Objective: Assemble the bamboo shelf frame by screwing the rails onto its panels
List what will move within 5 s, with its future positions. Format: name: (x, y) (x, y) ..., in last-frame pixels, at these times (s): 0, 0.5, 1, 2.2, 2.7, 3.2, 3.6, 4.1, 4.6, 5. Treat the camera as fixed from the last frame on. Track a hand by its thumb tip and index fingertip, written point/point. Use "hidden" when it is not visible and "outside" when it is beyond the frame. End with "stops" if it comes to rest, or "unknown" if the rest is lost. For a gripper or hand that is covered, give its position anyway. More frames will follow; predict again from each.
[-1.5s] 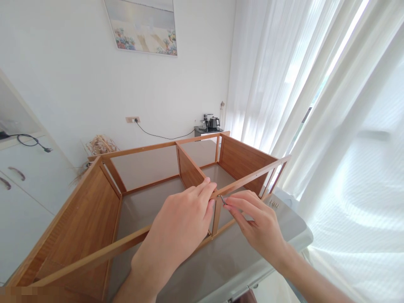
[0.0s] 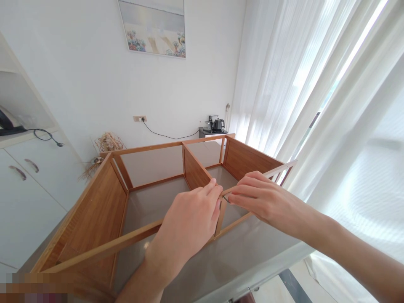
small metal hex key: (226, 199) (225, 199) (226, 200) (224, 199) (224, 197) (223, 198) (223, 199) (227, 200) (228, 202) (225, 210)
right hand: (239, 205)/(229, 208) (235, 207)/(231, 212) (231, 210)/(226, 208) (240, 209)/(227, 203) (241, 208)/(227, 202) (241, 206)/(226, 203) (239, 203)/(227, 207) (230, 209)/(226, 207) (225, 214)/(221, 219) (229, 212)/(225, 220)

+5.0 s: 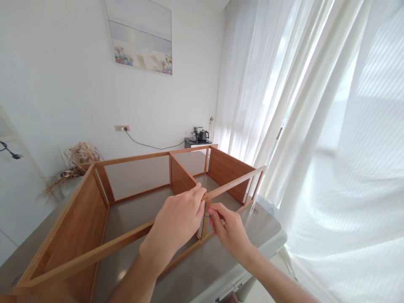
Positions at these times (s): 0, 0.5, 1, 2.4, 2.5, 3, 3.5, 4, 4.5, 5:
small metal hex key: (208, 210) (221, 209) (217, 201) (211, 203) stops
right hand: (211, 211)/(208, 218) (229, 211)/(220, 207) (222, 206)/(217, 204) (218, 206)/(212, 208) (219, 207)/(213, 207) (221, 205)/(212, 204) (221, 204)/(211, 205) (219, 204)/(211, 204) (216, 207)/(209, 207) (217, 207)/(210, 204)

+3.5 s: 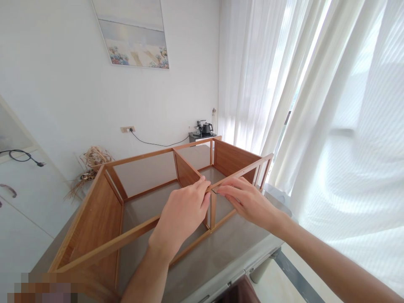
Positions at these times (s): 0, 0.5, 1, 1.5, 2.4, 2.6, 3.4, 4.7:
small metal hex key: (215, 191) (215, 192) (214, 191) (215, 194) (231, 201) (239, 222) hidden hidden
left hand: (208, 192)/(211, 184) (207, 193)/(211, 185) (207, 192)/(211, 185) (206, 191)/(208, 187) (209, 191)/(209, 186) (210, 189)/(209, 186) (202, 237)/(192, 229) unknown
right hand: (226, 195)/(216, 196) (224, 194)/(217, 196) (222, 198)/(214, 198) (223, 198)/(215, 196) (237, 210)/(232, 207) (242, 226)/(240, 224) (226, 230)/(224, 228) (228, 223)/(226, 230)

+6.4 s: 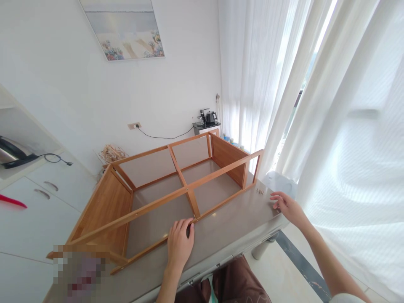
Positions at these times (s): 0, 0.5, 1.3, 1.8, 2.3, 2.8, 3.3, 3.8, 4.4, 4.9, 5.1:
small metal screw: (263, 193) (264, 193) (268, 192) (249, 193) (203, 216) (189, 215) hidden hidden hidden hidden hidden
left hand: (192, 225)/(193, 220) (192, 225)/(194, 220) (189, 227)/(189, 218) (190, 221)/(194, 214) (203, 220)/(205, 216) (184, 215)/(186, 216) (182, 210)/(184, 211) (187, 216)/(190, 216) stops
right hand: (277, 198)/(272, 195) (264, 194)/(266, 193) (268, 193)/(267, 193) (250, 195)/(250, 195) (205, 218)/(205, 221) (205, 217)/(199, 222) (197, 198)/(191, 199) (195, 195)/(186, 193) stops

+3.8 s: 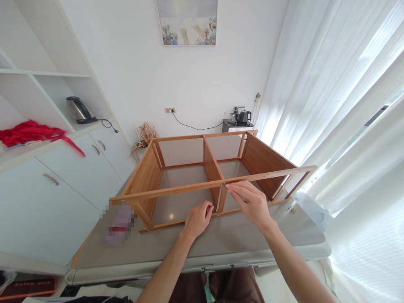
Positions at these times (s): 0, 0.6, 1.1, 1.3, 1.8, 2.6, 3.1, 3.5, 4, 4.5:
left hand: (211, 208)/(212, 208) (211, 208)/(213, 209) (211, 208)/(212, 209) (211, 208)/(212, 209) (211, 208)/(212, 208) (234, 220)/(236, 222) (319, 161)/(307, 164) (320, 164)/(310, 167) (307, 179)/(305, 167) (303, 174)/(301, 168)
right hand: (233, 192)/(226, 188) (233, 193)/(226, 188) (231, 193)/(225, 188) (230, 192)/(226, 188) (233, 193)/(229, 188) (283, 216)/(277, 211) (309, 185)/(299, 182) unknown

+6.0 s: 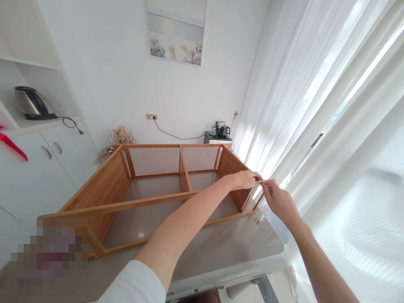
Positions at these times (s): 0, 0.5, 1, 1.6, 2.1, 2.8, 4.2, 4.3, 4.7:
small metal hex key: (269, 189) (269, 188) (261, 182) (261, 183) hidden hidden (264, 185) (266, 185) (263, 184)
left hand: (255, 178)/(262, 181) (255, 178)/(261, 178) (260, 178)/(260, 179) (258, 183)/(258, 182) (259, 183)/(262, 181) (262, 183)/(263, 182) (263, 183)/(262, 183) (263, 182)/(263, 183) (259, 182)/(258, 181)
right hand: (263, 186)/(263, 186) (263, 186)/(264, 187) (262, 184)/(263, 185) (263, 185)/(263, 186) (264, 185)/(264, 186) (279, 194)/(274, 189) (269, 190)/(265, 188) stops

